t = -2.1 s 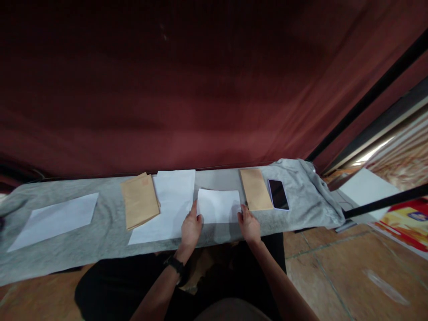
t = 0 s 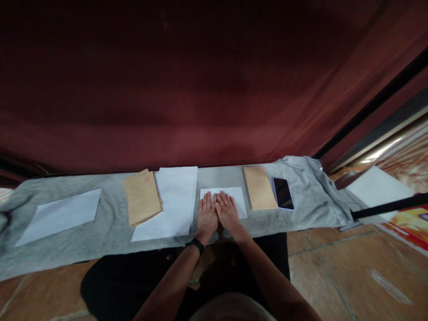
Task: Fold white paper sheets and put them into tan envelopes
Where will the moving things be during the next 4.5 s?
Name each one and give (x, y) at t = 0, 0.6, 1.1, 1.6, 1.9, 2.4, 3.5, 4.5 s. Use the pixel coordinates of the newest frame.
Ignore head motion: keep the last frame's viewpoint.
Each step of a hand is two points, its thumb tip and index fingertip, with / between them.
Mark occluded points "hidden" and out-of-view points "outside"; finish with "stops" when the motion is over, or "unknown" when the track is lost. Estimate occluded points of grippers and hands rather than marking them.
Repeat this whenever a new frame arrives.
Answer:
left hand: (215, 208)/(215, 196) (222, 202)/(222, 191) (214, 202)/(207, 192) (214, 207)/(207, 196) (214, 220)/(209, 207) (217, 228)/(216, 214) (220, 224)/(223, 210) unknown
right hand: (220, 205)/(219, 196) (228, 201)/(230, 190) (229, 200)/(235, 189) (228, 213)/(231, 201) (234, 223)/(240, 209) (244, 216)/(245, 208) (231, 219)/(228, 210) (226, 203)/(227, 192)

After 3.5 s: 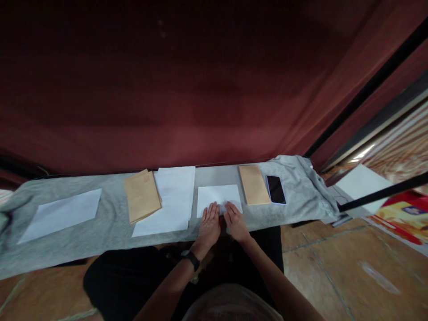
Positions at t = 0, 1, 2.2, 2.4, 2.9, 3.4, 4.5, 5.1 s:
right hand: (227, 214)/(224, 206) (222, 200)/(224, 189) (229, 191)/(231, 186) (227, 207)/(226, 197) (222, 219)/(222, 207) (223, 221)/(223, 207) stops

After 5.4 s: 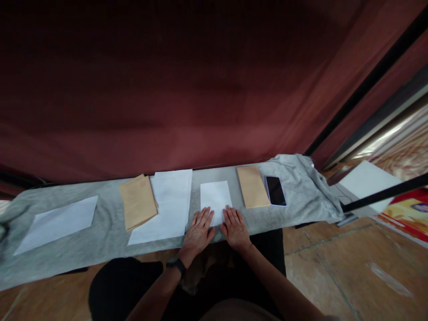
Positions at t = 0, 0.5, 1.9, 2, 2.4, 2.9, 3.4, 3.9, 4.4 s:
left hand: (212, 229)/(214, 213) (214, 229)/(213, 212) (214, 227)/(216, 215) (212, 226)/(217, 215) (208, 223)/(215, 214) (208, 227)/(210, 215) (203, 222)/(210, 213) (203, 223)/(210, 218) (205, 212)/(205, 208)
right hand: (222, 226)/(223, 211) (222, 226)/(223, 211) (228, 217)/(224, 209) (229, 215)/(224, 207) (237, 217)/(226, 209) (237, 222)/(226, 214) (238, 221)/(230, 211) (237, 219)/(229, 214) (232, 211)/(234, 207)

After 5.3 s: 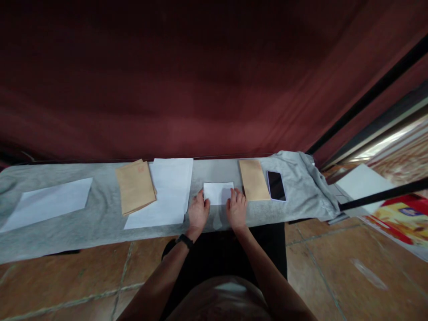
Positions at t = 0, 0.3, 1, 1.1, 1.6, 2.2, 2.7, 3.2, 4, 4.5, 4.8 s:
left hand: (206, 200)/(203, 192) (211, 200)/(212, 191) (219, 200)/(212, 188) (219, 200)/(212, 188) (219, 206)/(224, 197) (215, 197)/(218, 195) (211, 196)/(209, 194) (211, 198)/(210, 197) (216, 198)/(209, 187) (214, 198)/(208, 185) (203, 193)/(198, 183)
right hand: (230, 200)/(231, 190) (221, 203)/(222, 192) (225, 197)/(229, 186) (225, 200)/(229, 189) (227, 207)/(230, 195) (232, 197)/(228, 194) (233, 192)/(231, 192) (221, 203)/(221, 192) (223, 208)/(228, 195) (228, 193)/(227, 185) (231, 186)/(225, 185)

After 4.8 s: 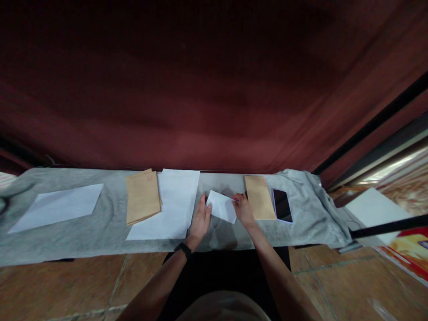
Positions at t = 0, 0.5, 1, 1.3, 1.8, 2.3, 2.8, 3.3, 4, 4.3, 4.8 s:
left hand: (208, 207)/(203, 196) (215, 212)/(215, 201) (217, 214)/(220, 204) (218, 214)/(220, 203) (229, 215)/(233, 205) (217, 209)/(217, 199) (215, 210)/(216, 201) (220, 213)/(214, 201) (235, 213)/(239, 204) (235, 214)/(238, 204) (228, 227)/(233, 215)
right hand: (236, 202)/(231, 200) (236, 224)/(229, 220) (235, 217)/(231, 209) (235, 218)/(233, 207) (235, 217)/(233, 206) (233, 211)/(236, 200) (224, 215)/(223, 204) (230, 213)/(235, 203) (230, 229)/(232, 217) (232, 232)/(233, 219) (230, 215)/(232, 205)

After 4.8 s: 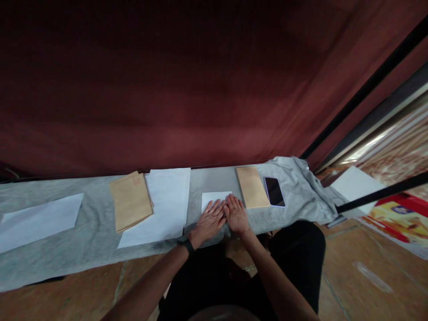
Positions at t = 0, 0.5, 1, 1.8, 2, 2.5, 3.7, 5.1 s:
left hand: (225, 220)/(228, 207) (223, 218)/(225, 205) (219, 208)/(211, 195) (225, 212)/(223, 198) (224, 213)/(223, 199) (221, 214)/(224, 199) (222, 219)/(223, 204) (221, 209)/(222, 197)
right hand: (226, 208)/(227, 198) (226, 217)/(224, 205) (226, 219)/(226, 207) (230, 219)/(228, 206) (227, 213)/(226, 203) (224, 206)/(225, 196) (229, 205)/(233, 200) (224, 202)/(222, 196)

